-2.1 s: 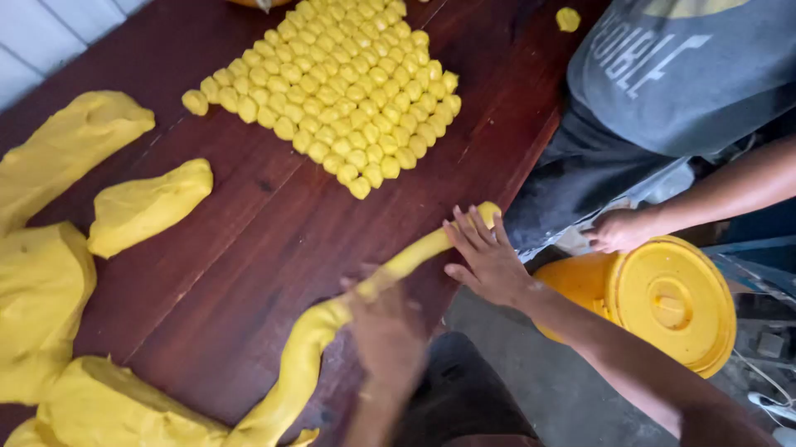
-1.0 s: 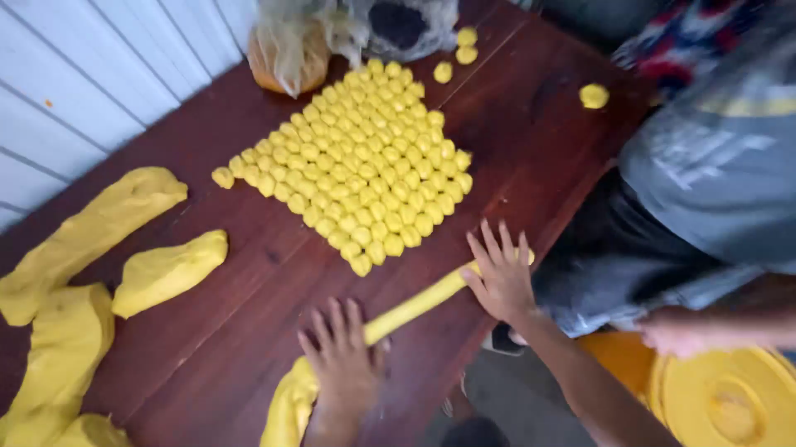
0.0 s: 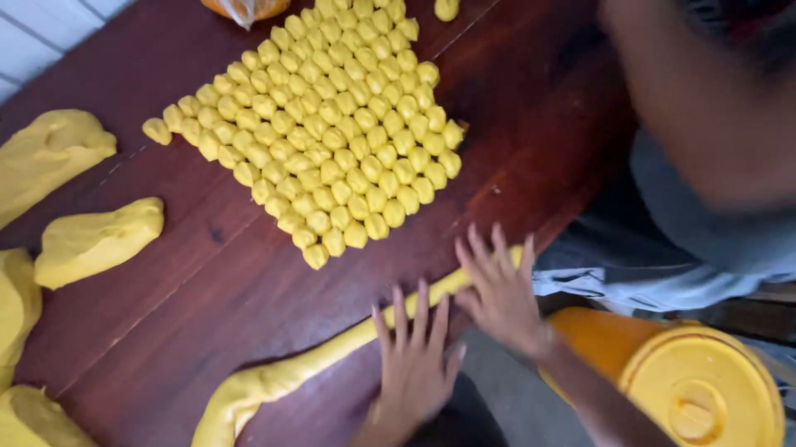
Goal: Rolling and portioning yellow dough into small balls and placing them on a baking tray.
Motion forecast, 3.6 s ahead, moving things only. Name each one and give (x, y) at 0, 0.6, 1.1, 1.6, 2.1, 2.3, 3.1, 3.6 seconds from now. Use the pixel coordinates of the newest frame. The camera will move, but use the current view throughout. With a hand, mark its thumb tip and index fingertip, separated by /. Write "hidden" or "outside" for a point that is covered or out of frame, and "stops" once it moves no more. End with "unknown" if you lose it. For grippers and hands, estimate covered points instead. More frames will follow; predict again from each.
long yellow dough rope: (330, 351) (323, 351) (293, 419) (273, 415) outside outside outside (260, 394)
left hand: (454, 335)/(435, 288) (300, 393)/(273, 363) (398, 426)/(385, 375) (402, 391)/(393, 345) outside outside outside/(366, 445) outside/(303, 443)
right hand: (459, 284)/(463, 232) (500, 279)/(510, 241) (477, 319)/(486, 292) (419, 353)/(424, 301) (445, 384)/(450, 366) outside outside (408, 437)/(404, 405)

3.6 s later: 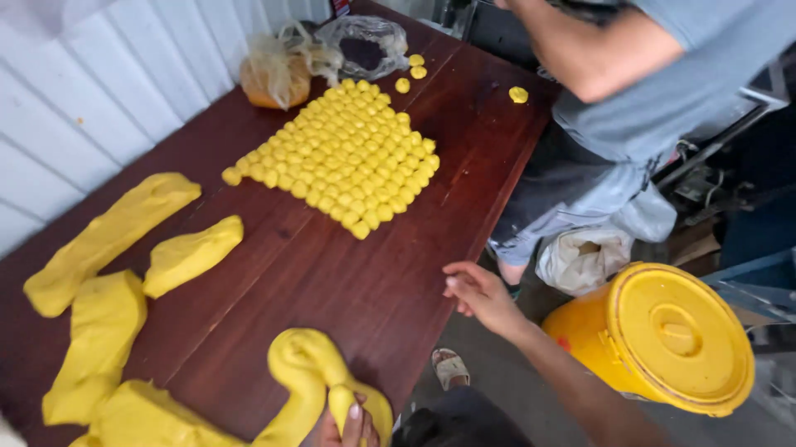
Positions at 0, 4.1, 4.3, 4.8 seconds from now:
long yellow dough rope: (317, 353) (317, 312) (288, 347) (314, 346)
metal baking tray: hidden hidden (508, 257) (483, 203)
left hand: (356, 413)/(360, 401) (409, 366)/(413, 366) (378, 402)/(388, 395) (396, 369)/(398, 363)

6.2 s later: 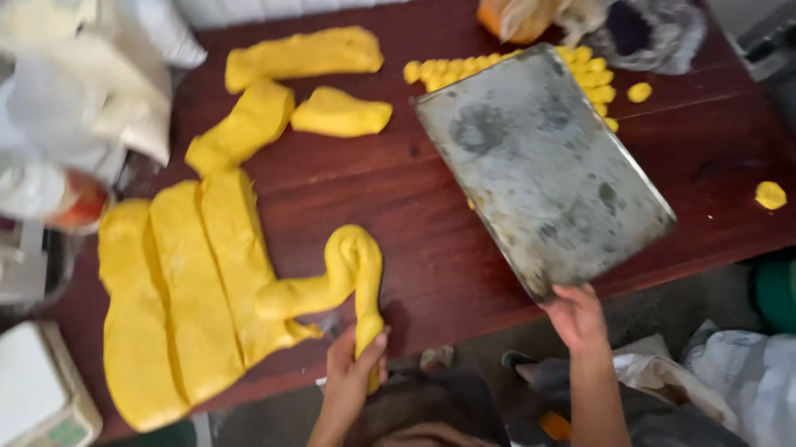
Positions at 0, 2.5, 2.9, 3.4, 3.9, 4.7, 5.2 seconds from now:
long yellow dough rope: (361, 248) (438, 217) (461, 258) (443, 262) (403, 227) (468, 271) (446, 283)
metal baking tray: (542, 171) outside (623, 408) stops
small yellow dough ball: hidden hidden hidden hidden hidden (634, 379) (624, 441)
left hand: (381, 343)/(389, 337) (440, 225)/(439, 224) (509, 254)/(504, 257) (511, 323)/(517, 305) (471, 327)/(477, 277) (508, 374)/(507, 369) (527, 346)/(541, 324)
right hand: (560, 294)/(558, 275) (533, 430)/(527, 420) (514, 378)/(512, 369) (515, 404)/(499, 397) (544, 280)/(562, 268) (529, 344)/(552, 349) (597, 423)/(612, 434)

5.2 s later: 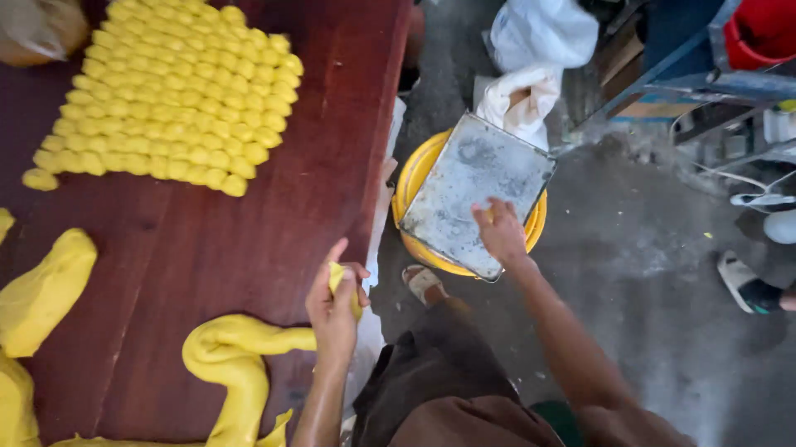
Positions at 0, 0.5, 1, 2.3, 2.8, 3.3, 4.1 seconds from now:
long yellow dough rope: (243, 335) (227, 329) (198, 375) (207, 360) (205, 362) (210, 349) (175, 371)
small yellow dough ball: (489, 216) (448, 192) stops
small yellow dough ball: hidden (379, 268) (406, 283) (452, 204) stops
small yellow dough ball: hidden hidden hidden (456, 232) (461, 199) stops
small yellow dough ball: hidden hidden hidden hidden (390, 301) (467, 205) (467, 205)
left hand: (354, 275)/(348, 245) (386, 311)/(373, 264) (395, 364)/(393, 359) (334, 306)/(326, 279) (369, 353)/(371, 354) (342, 297)/(333, 265) (333, 368)/(328, 348)
right hand: (481, 215)/(497, 204) (374, 295)/(370, 261) (404, 288)/(416, 279) (426, 264)/(434, 246) (350, 330)/(356, 319) (414, 261)/(409, 237) (409, 280)/(414, 265)

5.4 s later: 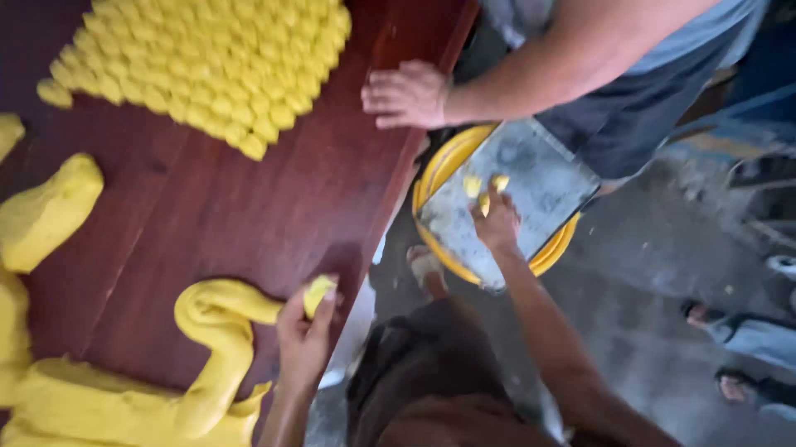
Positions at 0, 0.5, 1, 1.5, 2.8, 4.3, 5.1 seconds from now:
long yellow dough rope: (218, 304) (203, 383) (196, 312) (161, 364) (211, 365) (199, 363) (192, 366)
small yellow dough ball: hidden (332, 376) (413, 291) (436, 268) hidden hidden hidden
left hand: (331, 307)/(333, 289) (359, 366)/(356, 340) (321, 338)/(322, 330) (310, 316)/(283, 267) (331, 330)/(317, 277) (330, 331)/(332, 321) (278, 283)/(246, 239)
right hand: (472, 219)/(482, 200) (338, 363)/(325, 347) (392, 297)/(403, 287) (347, 318)/(333, 286) (324, 324)/(312, 307) (295, 315)/(306, 301) (268, 285)/(261, 271)

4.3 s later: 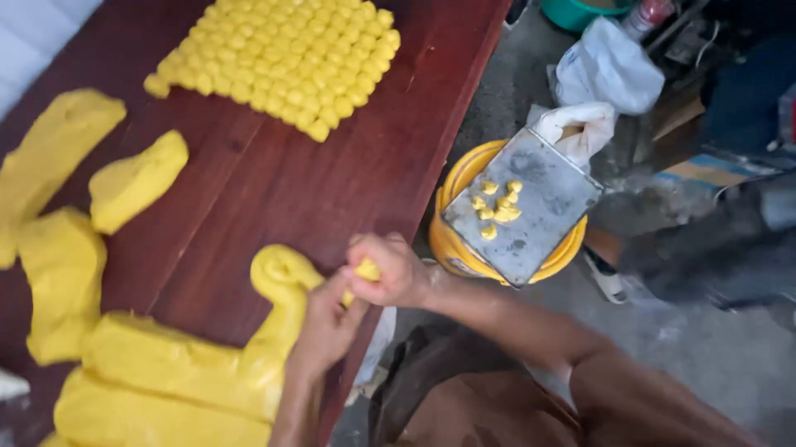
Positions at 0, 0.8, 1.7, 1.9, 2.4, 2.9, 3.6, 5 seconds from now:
long yellow dough rope: (281, 279) (261, 304) (298, 434) stops
small yellow dough ball: hidden (308, 234) (236, 301) (225, 432) outside outside outside hidden
left hand: (371, 294)/(374, 285) (323, 250)/(295, 209) outside outside outside (492, 440)/(492, 438) (497, 417)/(492, 408) outside
right hand: (346, 270)/(355, 259) (312, 254)/(306, 241) (242, 330)/(221, 323) (240, 434)/(218, 439) outside outside outside outside

